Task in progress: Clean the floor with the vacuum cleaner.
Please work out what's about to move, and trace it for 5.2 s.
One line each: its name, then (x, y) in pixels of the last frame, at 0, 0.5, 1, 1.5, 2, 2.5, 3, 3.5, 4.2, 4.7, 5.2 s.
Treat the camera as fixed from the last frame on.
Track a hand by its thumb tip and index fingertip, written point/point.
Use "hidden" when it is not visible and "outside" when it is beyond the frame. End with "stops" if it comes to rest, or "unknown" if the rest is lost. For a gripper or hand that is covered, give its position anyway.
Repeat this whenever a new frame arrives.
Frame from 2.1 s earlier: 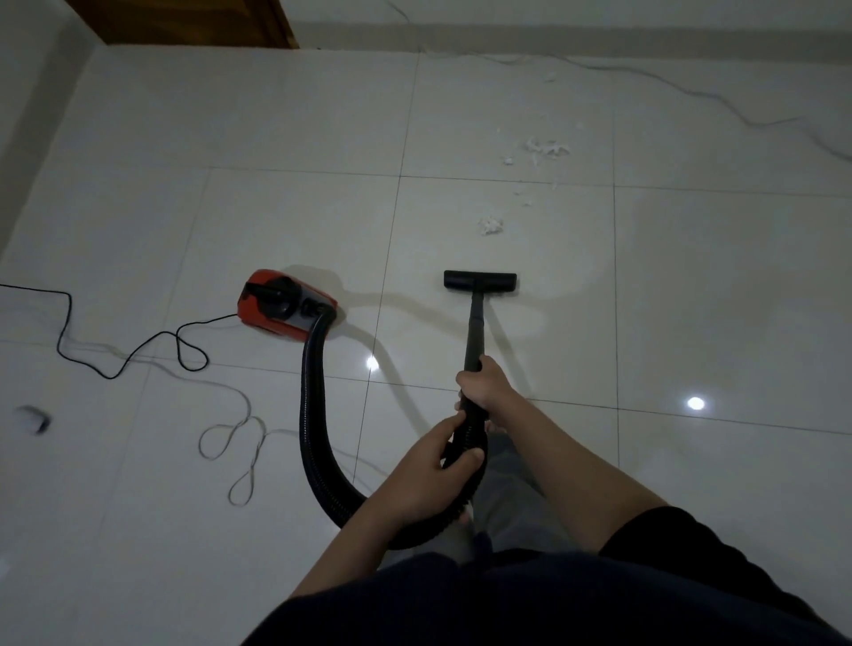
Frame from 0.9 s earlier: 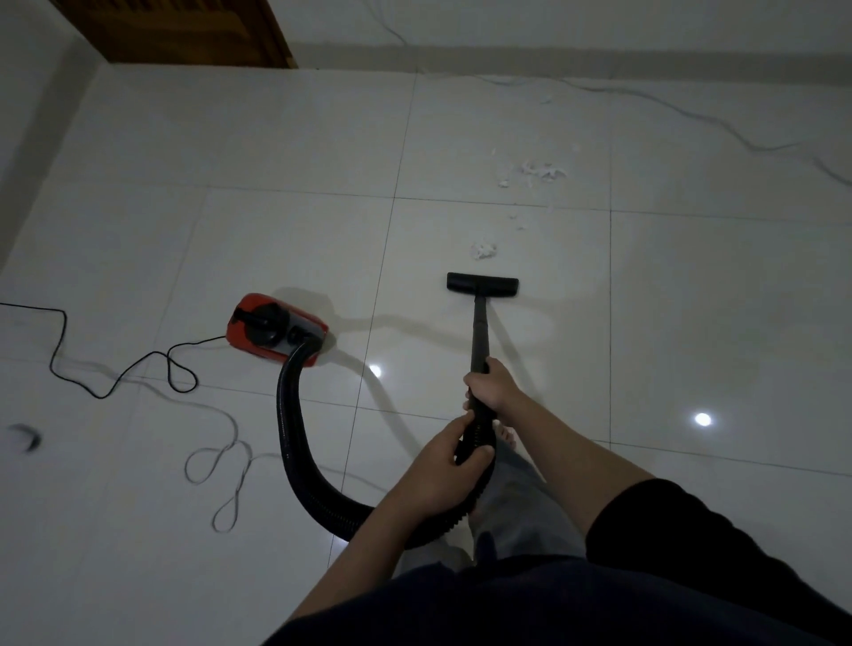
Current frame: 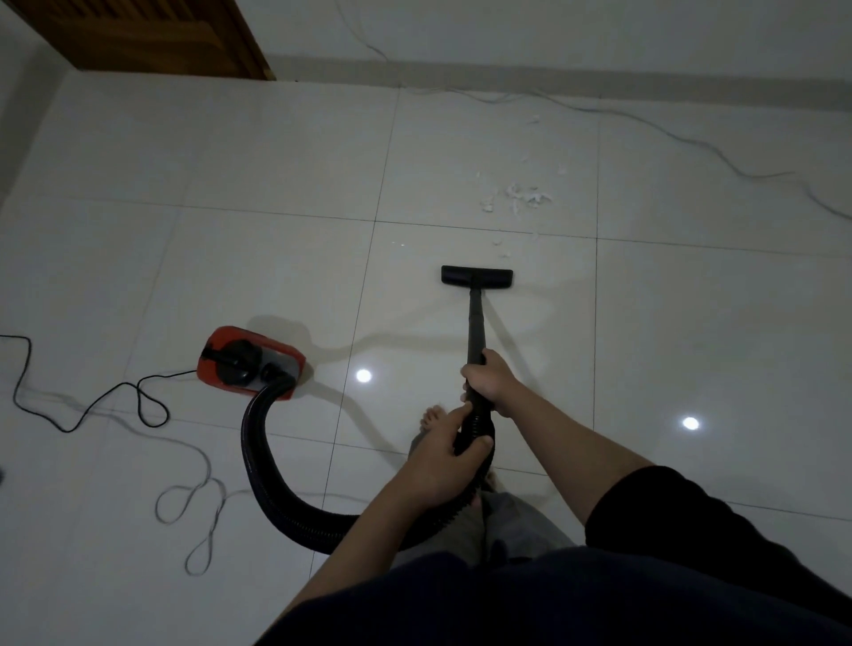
black vacuum wand with hose and floor nozzle: (475, 362) (469, 303) (471, 264) (492, 216) (508, 174) (491, 134) (488, 111) (501, 68) (511, 23) (512, 12) (515, 0)
left hand: (498, 433)/(479, 397) (476, 349)/(475, 324) (480, 305)/(482, 284) (503, 243)/(493, 225) (523, 192)/(511, 179) (496, 146)/(489, 137) (493, 111)/(491, 106) (506, 61)/(500, 60) (517, 15)/(510, 15) outside/(508, 5) outside
right hand: (464, 374)/(467, 359) (459, 320)/(467, 305) (462, 289)/(465, 281) (478, 244)/(487, 234) (492, 205)/(501, 196) (477, 168)/(487, 158) (475, 146)/(482, 136) (486, 105)/(492, 99) (499, 56)/(510, 57) (500, 44)/(508, 49) (503, 33)/(507, 28)

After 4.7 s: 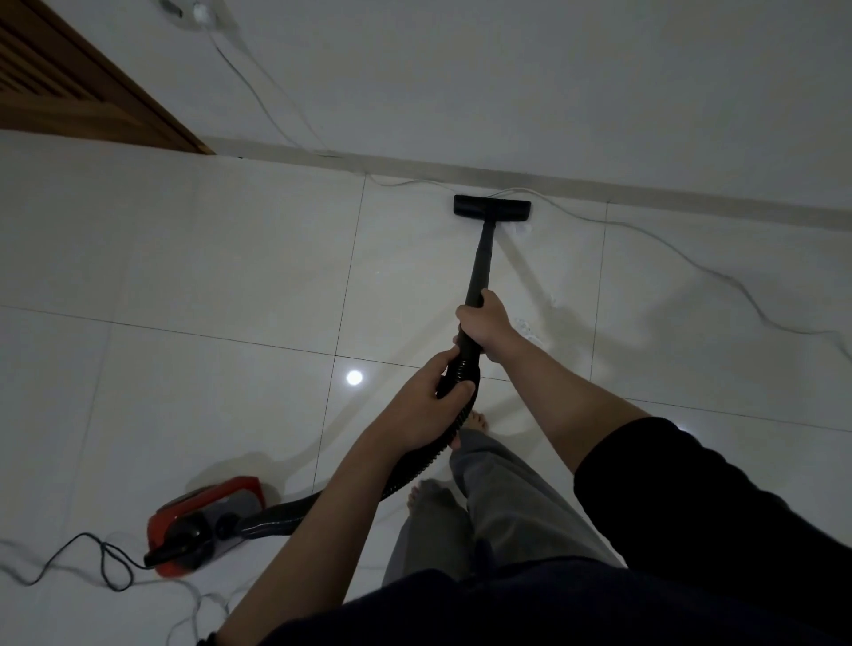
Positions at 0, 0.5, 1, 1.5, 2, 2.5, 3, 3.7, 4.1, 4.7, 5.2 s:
black vacuum wand with hose and floor nozzle: (474, 306) (479, 289) (492, 310) (544, 316) (564, 348) (579, 445) (582, 479) (586, 532) (596, 587) outside outside
left hand: (469, 381)/(462, 345) (478, 356)/(470, 325) (493, 387)/(487, 350) (554, 404)/(546, 363) (584, 440)/(576, 399) (605, 569)/(588, 515) (610, 610)/(595, 552) outside/(594, 610) outside outside outside
right hand: (461, 316)/(476, 295) (467, 297)/(474, 278) (479, 320)/(488, 301) (527, 325)/(538, 303) (545, 352)/(547, 333) (550, 432)/(559, 408) (552, 463)/(559, 432) (556, 516)/(555, 489) (563, 566)/(562, 530) (570, 637)/(566, 601) outside/(531, 641)

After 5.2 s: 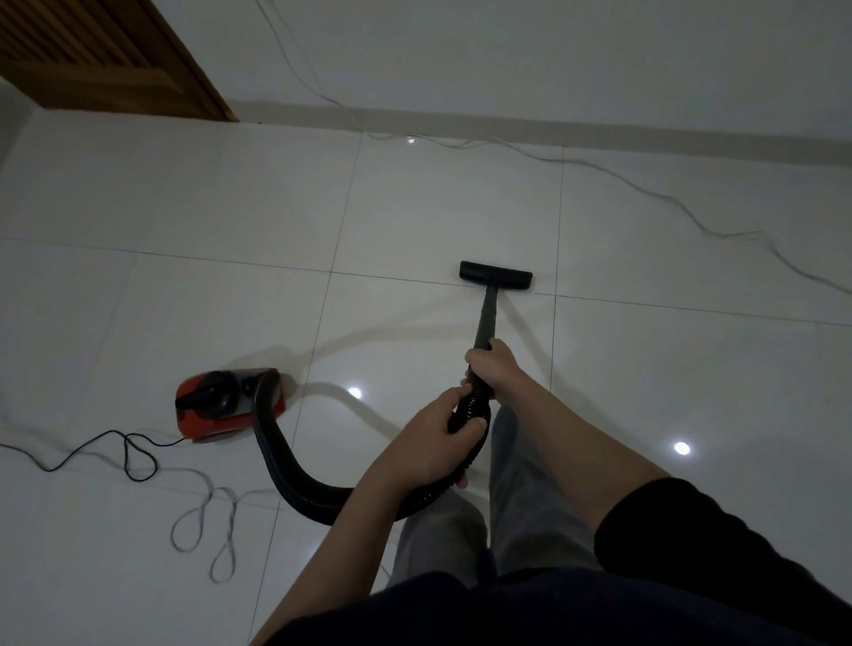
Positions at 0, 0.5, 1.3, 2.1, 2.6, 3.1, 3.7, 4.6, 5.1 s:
black vacuum wand with hose and floor nozzle: (483, 349) (449, 406) (460, 491) (429, 598) outside (411, 600) (421, 491) (135, 523) (26, 495)
left hand: (480, 417)/(480, 383) (435, 494)/(436, 451) (455, 616)/(453, 558) outside outside outside (407, 628)/(408, 565) (47, 643)/(78, 585) outside
right hand: (468, 360)/(478, 348) (439, 412)/(445, 396) (450, 494)/(459, 466) (425, 581)/(430, 555) (397, 618)/(400, 603) (410, 578)/(415, 564) (413, 486)/(419, 465) (166, 508)/(173, 497) (52, 484)/(87, 470)

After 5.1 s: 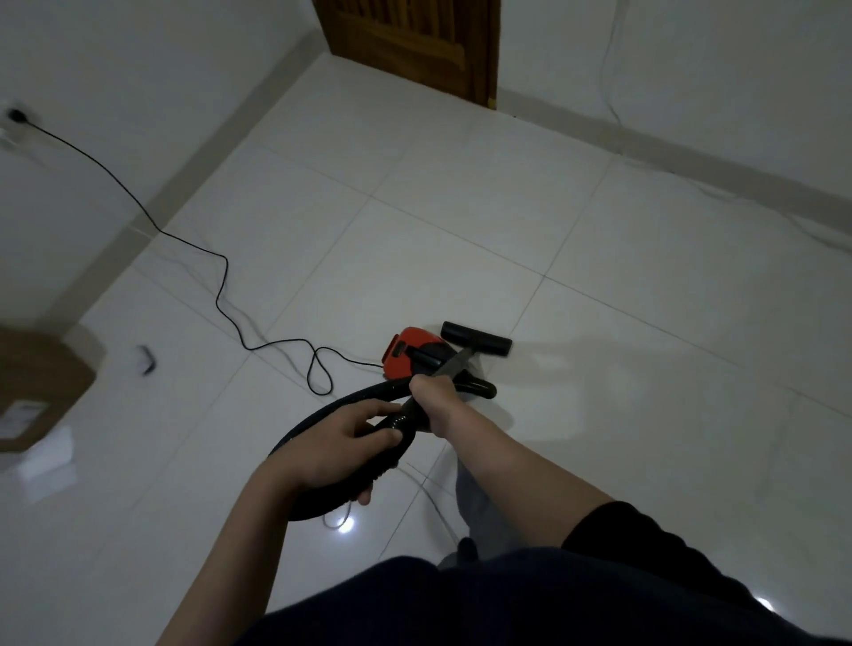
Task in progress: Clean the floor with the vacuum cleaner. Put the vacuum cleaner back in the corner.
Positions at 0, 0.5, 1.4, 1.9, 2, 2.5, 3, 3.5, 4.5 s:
black vacuum wand with hose and floor nozzle: (426, 393) (374, 368) (261, 392) (254, 408) (250, 400) (263, 383) (304, 383) (315, 385) (372, 346)
left hand: (398, 431)/(410, 407) (324, 397)/(342, 370) (208, 431)/(226, 388) (211, 423)/(203, 398) (205, 408)/(199, 387) (179, 356)/(174, 343) (205, 374)/(139, 374) (191, 375)/(134, 392) (330, 337)/(262, 315)
right hand: (411, 388)/(417, 385) (368, 366)/(401, 359) (235, 388)/(283, 359) (230, 408)/(241, 371) (236, 399)/(237, 357) (271, 359)/(262, 332) (277, 378)/(267, 359) (296, 369)/(291, 356) (342, 309)/(344, 305)

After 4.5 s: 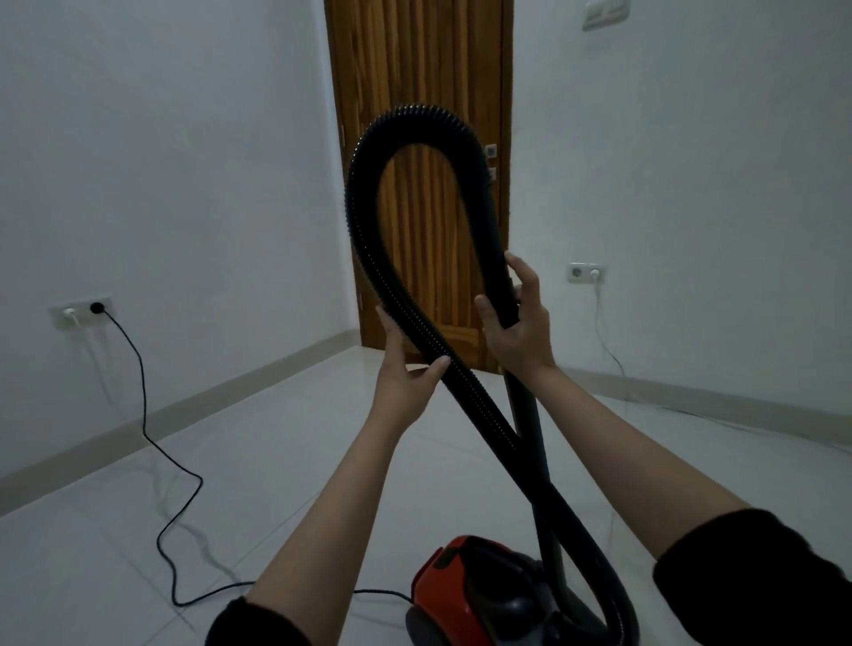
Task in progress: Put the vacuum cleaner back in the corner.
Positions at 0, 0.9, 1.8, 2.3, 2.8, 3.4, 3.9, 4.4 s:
black vacuum wand with hose and floor nozzle: (514, 353) (528, 333) (536, 340) (545, 343) (557, 352) (548, 368) (540, 380) (538, 380)
left hand: (446, 357)/(378, 297) (530, 370)/(459, 309) (543, 350)/(471, 295) (550, 351)/(479, 296) (533, 352)/(478, 304) (491, 527)/(443, 493) (485, 589)/(449, 555) (487, 588)/(448, 548)
right hand: (481, 297)/(504, 256) (508, 269)/(531, 235) (553, 351)/(544, 324) (520, 420)/(556, 339) (532, 413)/(565, 347) (525, 410)/(558, 345) (517, 409)/(547, 347) (517, 409)/(548, 348)

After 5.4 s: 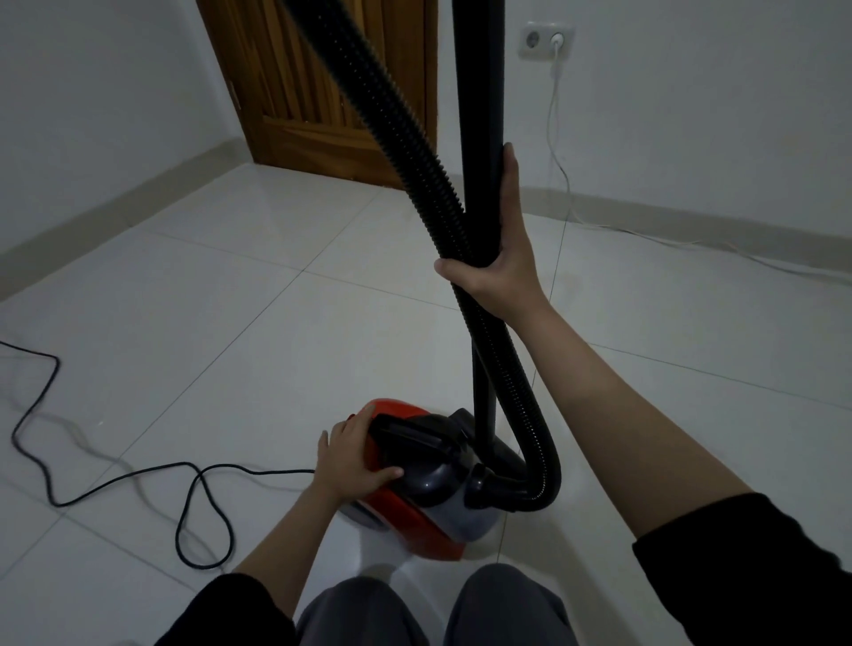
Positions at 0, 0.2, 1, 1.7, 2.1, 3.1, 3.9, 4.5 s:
red and black vacuum cleaner canister: (419, 480) (419, 480) (419, 480) (398, 491) (314, 416) outside outside outside
black vacuum wand with hose and floor nozzle: (482, 233) (482, 232) (501, 232) (465, 218) (364, 14) outside outside outside
left hand: (408, 467)/(373, 405) (424, 452)/(415, 409) (416, 450)/(415, 430) (386, 443)/(393, 420) (319, 384)/(326, 366) outside outside (148, 2)/outside
right hand: (447, 263)/(507, 163) (448, 262)/(507, 153) (461, 267)/(531, 147) (432, 256)/(483, 144) (323, 68)/outside outside outside outside

